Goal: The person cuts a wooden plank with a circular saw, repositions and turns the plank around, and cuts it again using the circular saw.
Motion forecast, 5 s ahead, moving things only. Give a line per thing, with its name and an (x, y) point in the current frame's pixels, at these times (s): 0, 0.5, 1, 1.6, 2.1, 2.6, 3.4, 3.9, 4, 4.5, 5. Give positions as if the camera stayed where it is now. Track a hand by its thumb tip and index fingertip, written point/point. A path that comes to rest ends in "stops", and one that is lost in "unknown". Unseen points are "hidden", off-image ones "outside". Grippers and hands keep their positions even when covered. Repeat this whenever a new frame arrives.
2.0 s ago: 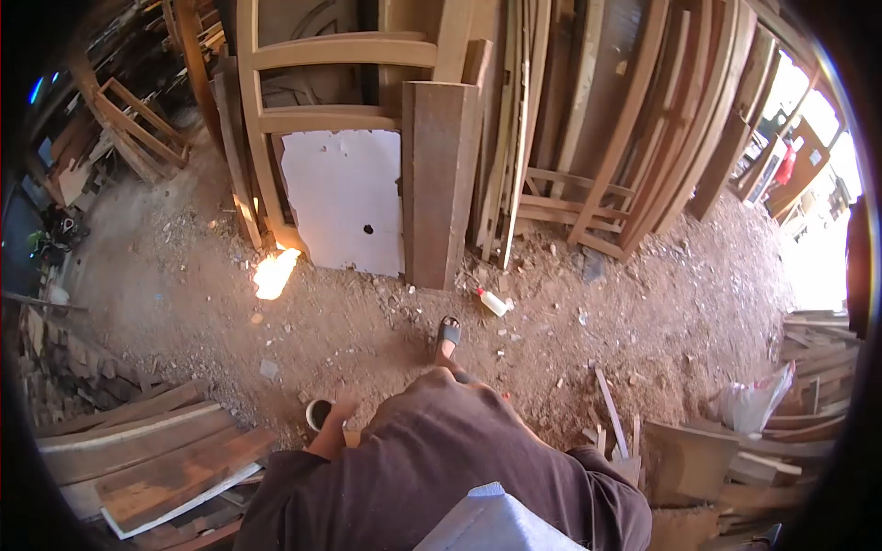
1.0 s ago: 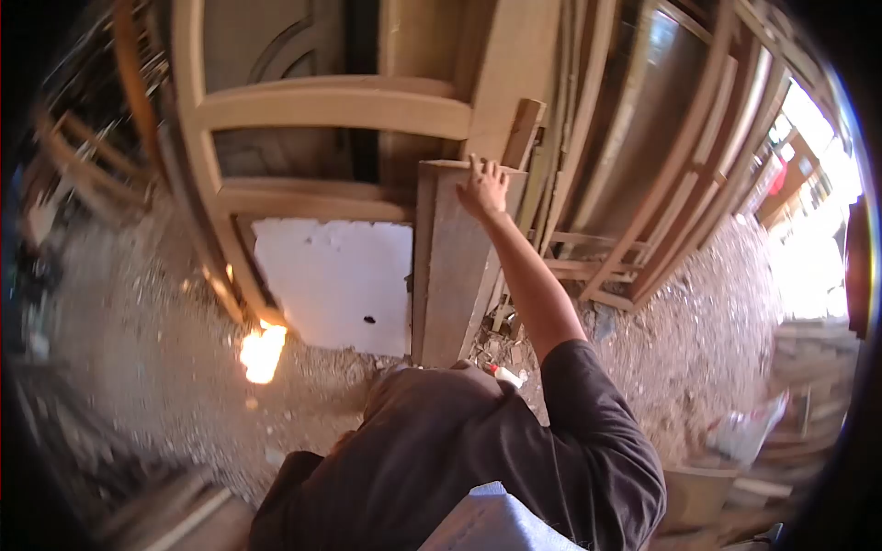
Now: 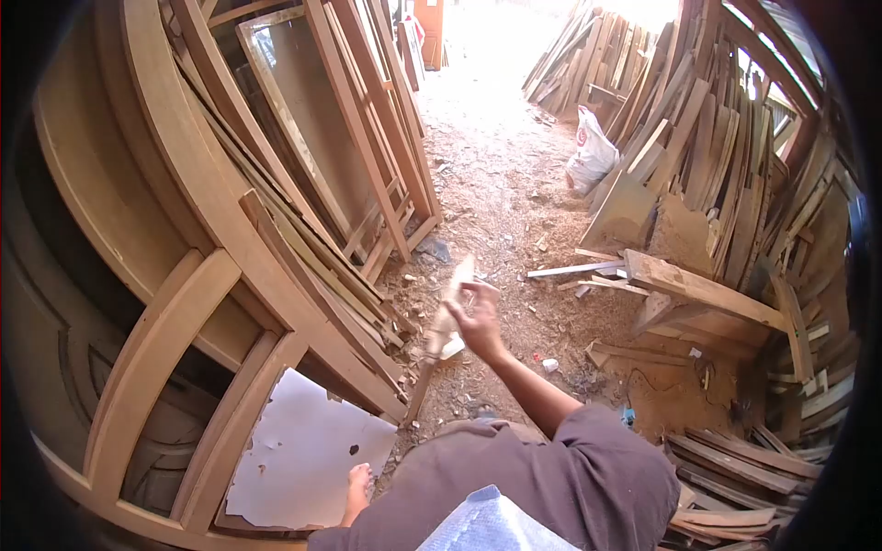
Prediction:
wide brown wooden plank: (441, 328) (508, 369) (498, 379) (489, 365) (579, 324) (670, 328) (664, 323) (640, 315) (645, 314) (691, 310) (726, 318)
left hand: (367, 461)/(369, 461) (412, 453)/(411, 456) (478, 419)/(472, 426) (512, 393)/(500, 393) (563, 312)/(572, 326) (670, 290)/(660, 307) (631, 282)/(631, 294) (643, 288)/(639, 295) (649, 286)/(645, 293) (708, 292)/(702, 300) (746, 311)/(742, 318)
right hand: (453, 305)/(465, 288) (563, 334)/(574, 316) (564, 349)/(567, 318) (558, 313)/(557, 290) (682, 285)/(684, 274) (753, 337)/(757, 336) (755, 296)/(754, 295) (735, 274)/(734, 284) (737, 271)/(736, 282) (763, 289)/(760, 295) (787, 309)/(784, 315)

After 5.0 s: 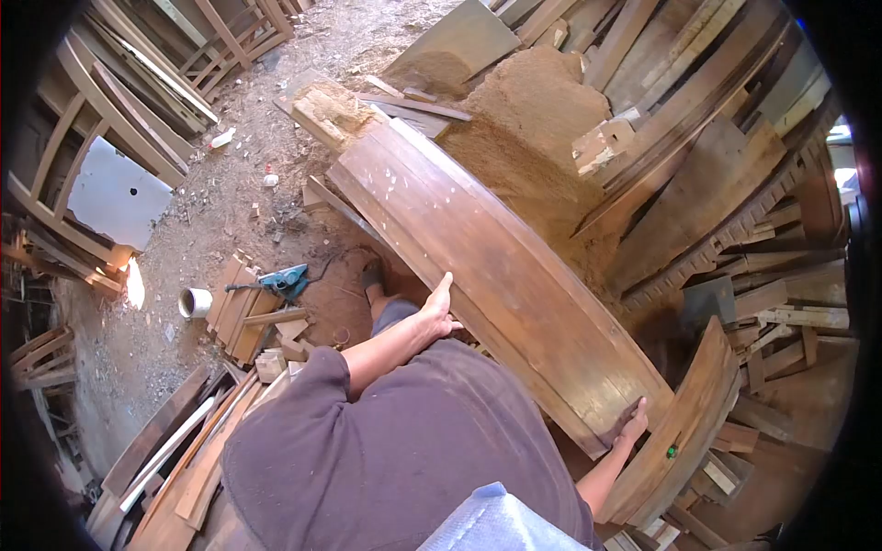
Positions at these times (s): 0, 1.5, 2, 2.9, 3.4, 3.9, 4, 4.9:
wide brown wooden plank: (499, 275) (479, 260) (479, 267) (495, 265) (515, 255) (520, 236) (526, 249) (490, 262)
red circular saw with wooden guide: (517, 440) (517, 440) (517, 440) (517, 440) (517, 440) (521, 434) (528, 437) (584, 471)
left hand: (449, 272)/(457, 285) (361, 297)/(366, 310) (406, 282)/(397, 292) (586, 366)/(606, 339) (593, 359)/(608, 332) (599, 341)/(599, 314) (604, 354)/(616, 329) (606, 359)/(620, 328)
right hand: (642, 400)/(632, 404) (606, 349)/(607, 354) (604, 351)/(607, 355) (513, 451)/(509, 450) (519, 434)/(517, 436) (522, 434)/(522, 439) (530, 442)/(526, 444) (579, 490)/(583, 486)

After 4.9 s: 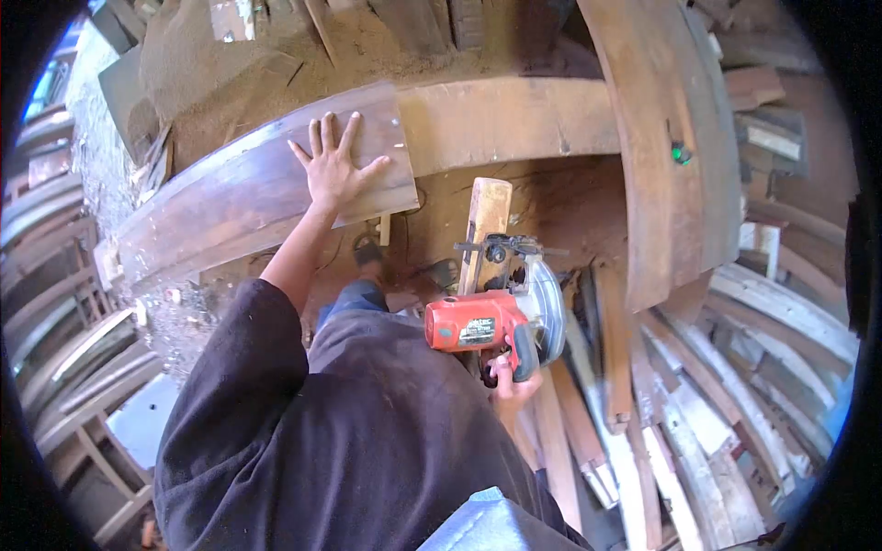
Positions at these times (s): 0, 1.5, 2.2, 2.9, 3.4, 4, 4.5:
wide brown wooden plank: (269, 186) (304, 163) stops
red circular saw with wooden guide: (499, 317) (471, 220) (441, 220) (401, 230) (365, 241) (317, 251) (279, 260)
left hand: (385, 158)/(354, 113) (422, 239)/(384, 247) (398, 242)/(360, 253) (368, 251)/(332, 261) (339, 259)/(307, 269) (301, 267)/(275, 277) (271, 273)/(249, 282)
right hand: (502, 357)/(508, 344) (490, 247)/(482, 214) (460, 235)/(449, 221) (422, 245)/(403, 234) (383, 256)/(366, 244) (323, 267)/(310, 257) (278, 275)/(269, 265)

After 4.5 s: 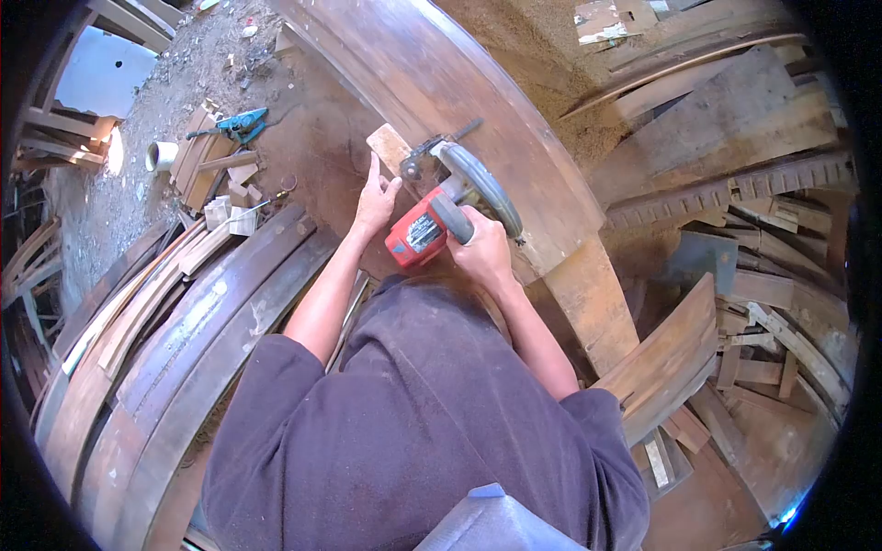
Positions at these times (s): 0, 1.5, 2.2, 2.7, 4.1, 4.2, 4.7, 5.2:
red circular saw with wooden guide: (444, 207) (355, 110) (323, 75) (300, 54) (255, 12) (252, 11) outside outside
left hand: (399, 182)/(369, 154) (324, 101)/(300, 82) (296, 76)/(295, 80) (276, 57)/(274, 58) (240, 21)/(239, 24) (238, 21)/(238, 23) (225, 9)/(226, 10) outside
right hand: (451, 232)/(453, 214) (342, 120)/(347, 107) (302, 76)/(307, 64) (278, 54)/(285, 42) (232, 8)/(240, 0) (228, 5)/outside outside outside

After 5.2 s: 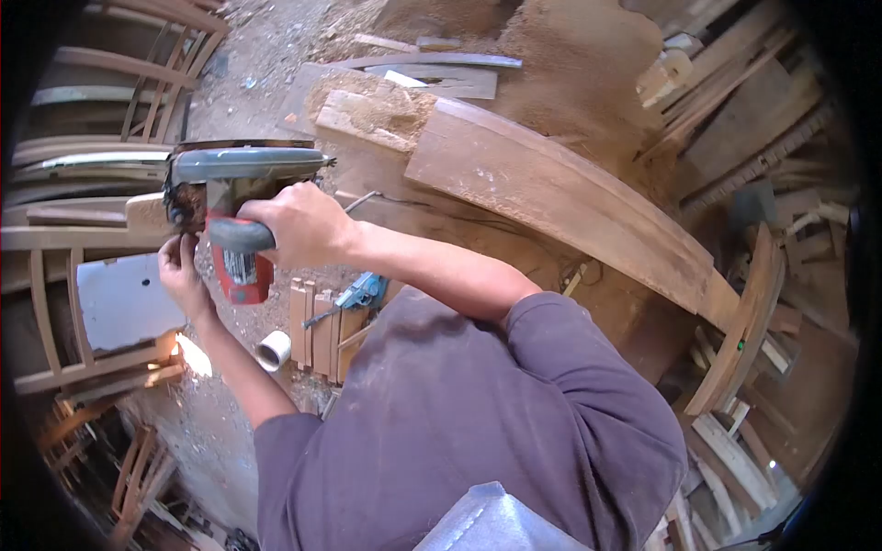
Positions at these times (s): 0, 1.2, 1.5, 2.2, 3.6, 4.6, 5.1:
wide brown wooden plank: (568, 200) (593, 198) (600, 197) (645, 233) (592, 229) (639, 251) (643, 254)
red circular saw with wooden guide: (237, 214) (634, 436) (624, 445) (618, 434) (667, 415) (707, 385) (721, 382)
left hand: (187, 236)/(185, 236) (606, 251)/(634, 240) (616, 247)/(636, 236) (684, 241)/(690, 233) (628, 220)/(619, 191) (691, 318)/(692, 299) (703, 309)/(711, 290)
right hand: (266, 248)/(252, 223) (633, 446)/(637, 445) (621, 454)/(622, 453) (613, 445)/(617, 447) (667, 434)/(666, 435) (707, 392)/(709, 390) (721, 390)/(726, 385)

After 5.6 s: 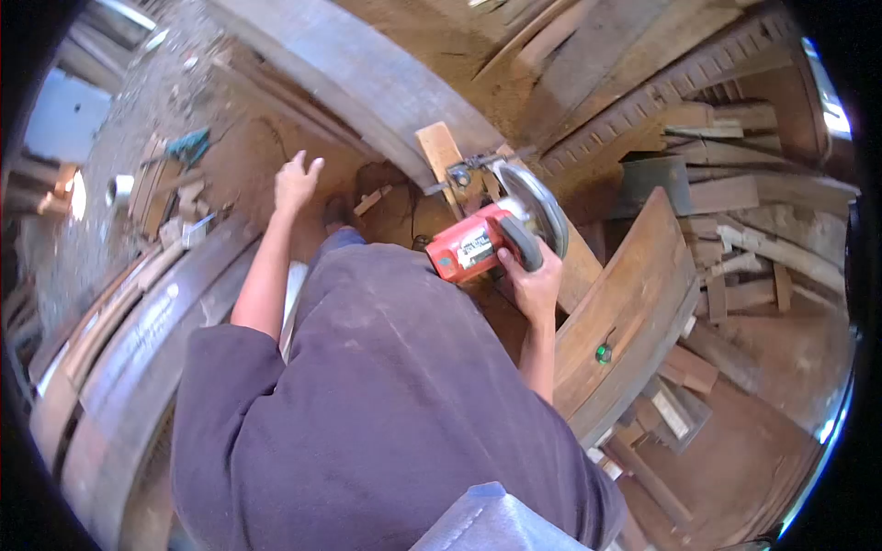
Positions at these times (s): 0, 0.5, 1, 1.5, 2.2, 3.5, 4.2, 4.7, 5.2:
red circular saw with wooden guide: (489, 227) (477, 240) (475, 238) (472, 236) (464, 225) (416, 191) (388, 152) (361, 133) (345, 118)
left hand: (319, 161)/(300, 151) (427, 223)/(396, 195) (427, 224)/(394, 199) (424, 220)/(394, 199) (415, 211)/(385, 187) (375, 175)/(346, 153) (348, 148)/(320, 130) (326, 130)/(303, 114) (308, 116)/(294, 99)
right hand: (505, 249)/(512, 236) (493, 255)/(497, 240) (487, 259)/(493, 243) (480, 262)/(493, 241) (478, 241)/(482, 232) unknown

